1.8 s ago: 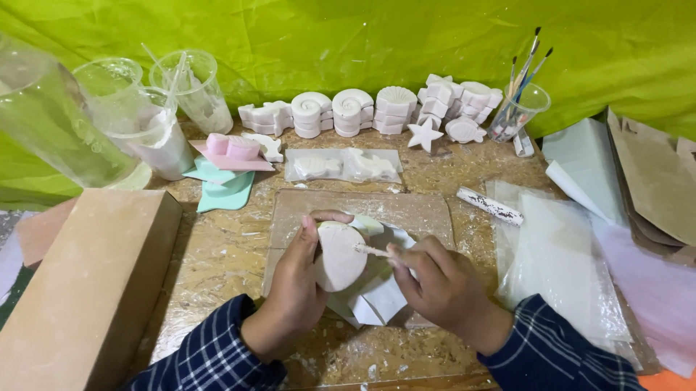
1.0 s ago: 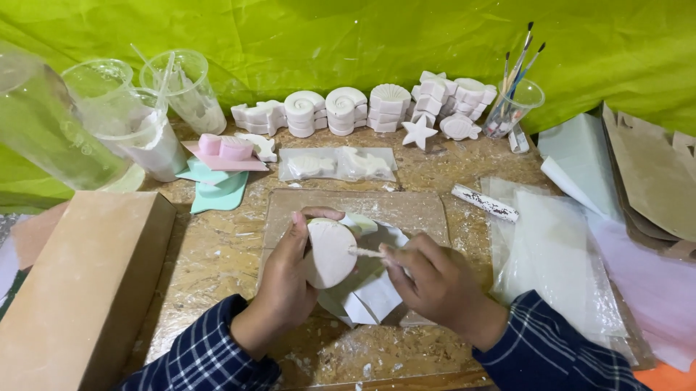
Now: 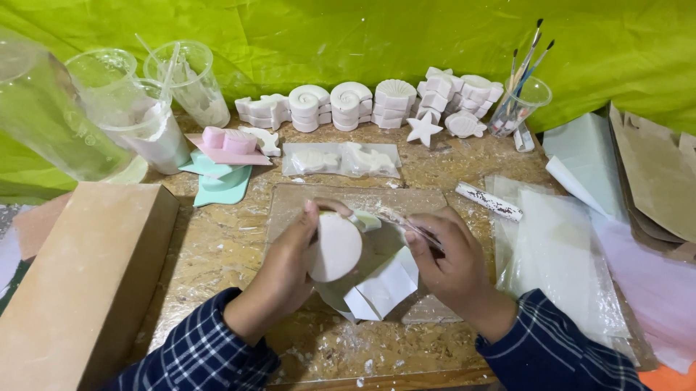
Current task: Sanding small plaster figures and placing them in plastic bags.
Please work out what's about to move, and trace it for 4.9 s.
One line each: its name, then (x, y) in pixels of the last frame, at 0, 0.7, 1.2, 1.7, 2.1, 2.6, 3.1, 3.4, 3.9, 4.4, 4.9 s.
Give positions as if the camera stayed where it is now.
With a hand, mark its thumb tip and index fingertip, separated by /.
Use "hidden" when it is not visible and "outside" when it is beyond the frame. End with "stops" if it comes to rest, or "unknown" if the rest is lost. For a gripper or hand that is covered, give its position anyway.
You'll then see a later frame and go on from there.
white plaster spiral shell figure: (335, 247) (324, 228) (337, 243) (347, 262) (350, 270) (349, 267) (354, 262) (360, 263) (364, 246) stops
plaster-coated wooden stick: (409, 226) (385, 322) (396, 260) (380, 243) (378, 241) (382, 236) (399, 229) (407, 262) (397, 229) (387, 232) (390, 241)
folded white paper tray: (368, 272) (362, 269) (358, 292) stops
left hand: (307, 202)/(349, 216) (296, 196)/(330, 198) (316, 217)/(340, 211) (328, 213)/(364, 231) (334, 215)/(365, 239) (332, 213)/(363, 239) (352, 233)/(363, 237) (359, 243)/(377, 241) (377, 279)/(367, 202) (383, 286)/(371, 203) (383, 287)/(372, 202)
right hand: (411, 232)/(407, 219) (415, 299)/(406, 300) (412, 269)/(391, 247) (403, 248)/(389, 237) (400, 249)/(391, 238) (403, 245)/(393, 235) (406, 249)/(394, 225) (385, 268)/(379, 242) (406, 245)/(399, 223) (404, 245)/(399, 226) (400, 254)/(395, 232)

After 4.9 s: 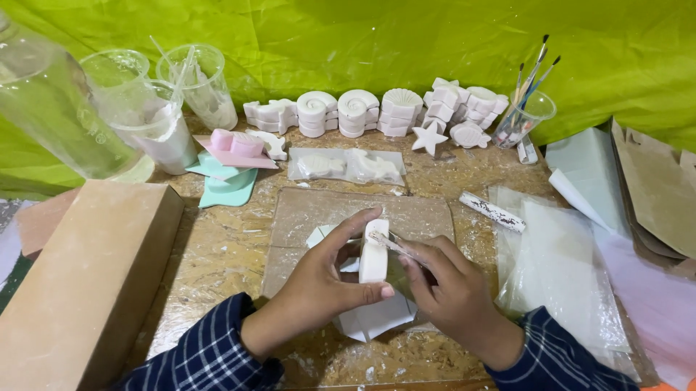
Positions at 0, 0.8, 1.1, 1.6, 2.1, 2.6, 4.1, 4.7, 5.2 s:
plaster-coated wooden stick: (397, 249) (392, 253) (387, 263) (388, 256) (386, 261) (395, 250) (391, 258) stops
left hand: (391, 294)/(380, 209) (389, 295)/(380, 215) (386, 288)/(380, 215) (384, 292)/(387, 228) (382, 286)/(378, 224) (382, 295)/(377, 224) (377, 289)/(380, 215) (380, 286)/(374, 216) (374, 290)/(377, 209)
right hand: (407, 262)/(402, 240) (405, 264)/(399, 247) (405, 270)/(398, 256) (404, 269)/(399, 250) (405, 270)/(399, 256) (408, 261)/(404, 245) (409, 267)/(405, 251) stops

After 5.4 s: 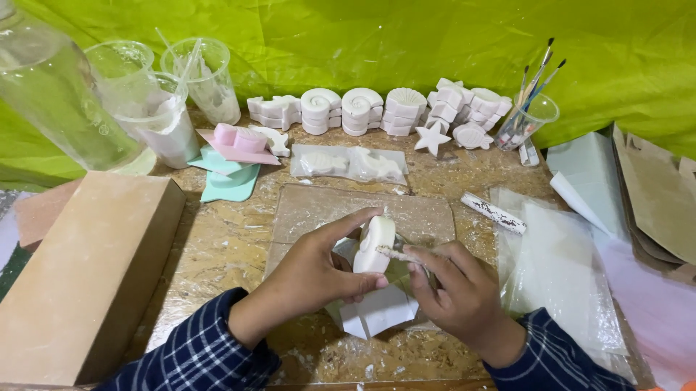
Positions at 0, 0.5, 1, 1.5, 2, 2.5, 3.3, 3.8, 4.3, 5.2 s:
left hand: (382, 288)/(383, 210) (382, 286)/(375, 204) (382, 278)/(371, 204) (380, 289)/(372, 202) (382, 288)/(373, 200) (381, 294)/(377, 208) (378, 299)/(384, 212) (379, 297)/(386, 215) (380, 295)/(376, 206) (369, 295)/(379, 211)

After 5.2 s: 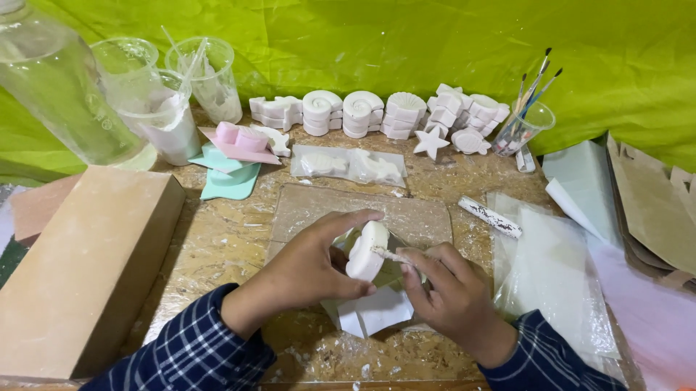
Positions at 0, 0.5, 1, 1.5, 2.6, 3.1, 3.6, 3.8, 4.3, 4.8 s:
plaster-coated wooden stick: (393, 256) (387, 256) (391, 255) (383, 261) (395, 218) (390, 231) (387, 243) (388, 240) (386, 244) (392, 237)
left hand: (368, 293)/(380, 211) (368, 289)/(372, 211) (362, 294)/(379, 208) (368, 290)/(377, 213) (379, 275)/(371, 205) (382, 275)/(373, 212) (379, 267)/(372, 212) (383, 270)/(374, 215) (377, 267)/(372, 213) (383, 276)/(373, 214)
right hand: (406, 267)/(404, 251) (402, 264)/(399, 252) (406, 264)/(404, 250) (400, 270)/(397, 256) (412, 232)/(403, 213) (413, 246)/(406, 227) (410, 254)/(405, 239) (409, 257)/(407, 238) (410, 256)/(406, 241) (411, 255)/(410, 234)

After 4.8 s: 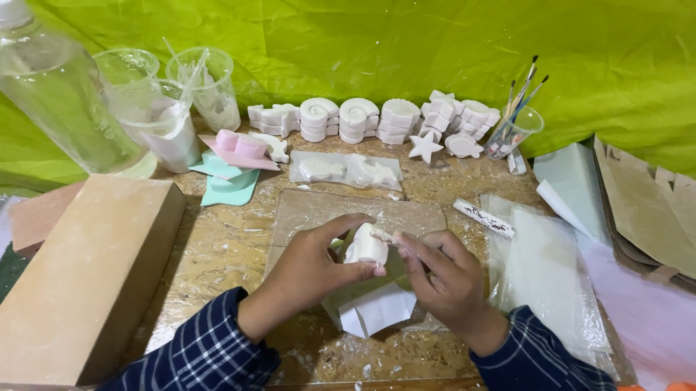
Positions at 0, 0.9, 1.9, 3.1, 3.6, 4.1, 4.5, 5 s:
white plaster spiral shell figure: (367, 245) (369, 251) (374, 259) (381, 262) (362, 246) (367, 254) (366, 257) (366, 264)
plaster-coated wooden stick: (388, 238) (382, 257) (381, 273) (397, 233) (377, 258) (384, 255) (382, 255) (385, 261)
left hand: (381, 276)/(370, 217) (376, 287)/(377, 218) (377, 293)/(388, 225) (390, 315)/(384, 227) (380, 272)/(366, 202) (378, 275)/(379, 216) (368, 284)/(380, 220) (365, 293)/(376, 219)
right hand: (407, 255)/(406, 235) (405, 265)/(400, 252) (407, 276)/(404, 265) (413, 249)/(412, 230) (406, 265)/(396, 250) (407, 263)/(403, 248) (403, 269)/(402, 249) (412, 267)/(409, 252)

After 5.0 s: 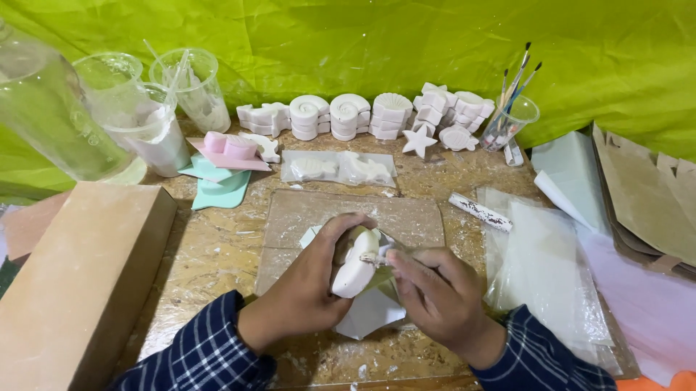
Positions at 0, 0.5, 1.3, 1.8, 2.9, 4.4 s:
white plaster spiral shell figure: (356, 264) (359, 277) (356, 239) (349, 239) (355, 246) (344, 239)
plaster-coated wooden stick: (375, 260) (426, 232) (373, 253) (377, 237) (382, 245) (410, 230)
left hand: (356, 293)/(364, 217) (355, 294)/(354, 241) (358, 262)/(348, 225) (352, 252)/(343, 224) (359, 269)/(334, 262) (355, 260)/(333, 235)
right hand: (403, 265)/(398, 250) (409, 257)/(412, 235) (389, 272)/(387, 249) (394, 259)/(391, 236) (394, 271)/(395, 244) (410, 252)/(415, 226)

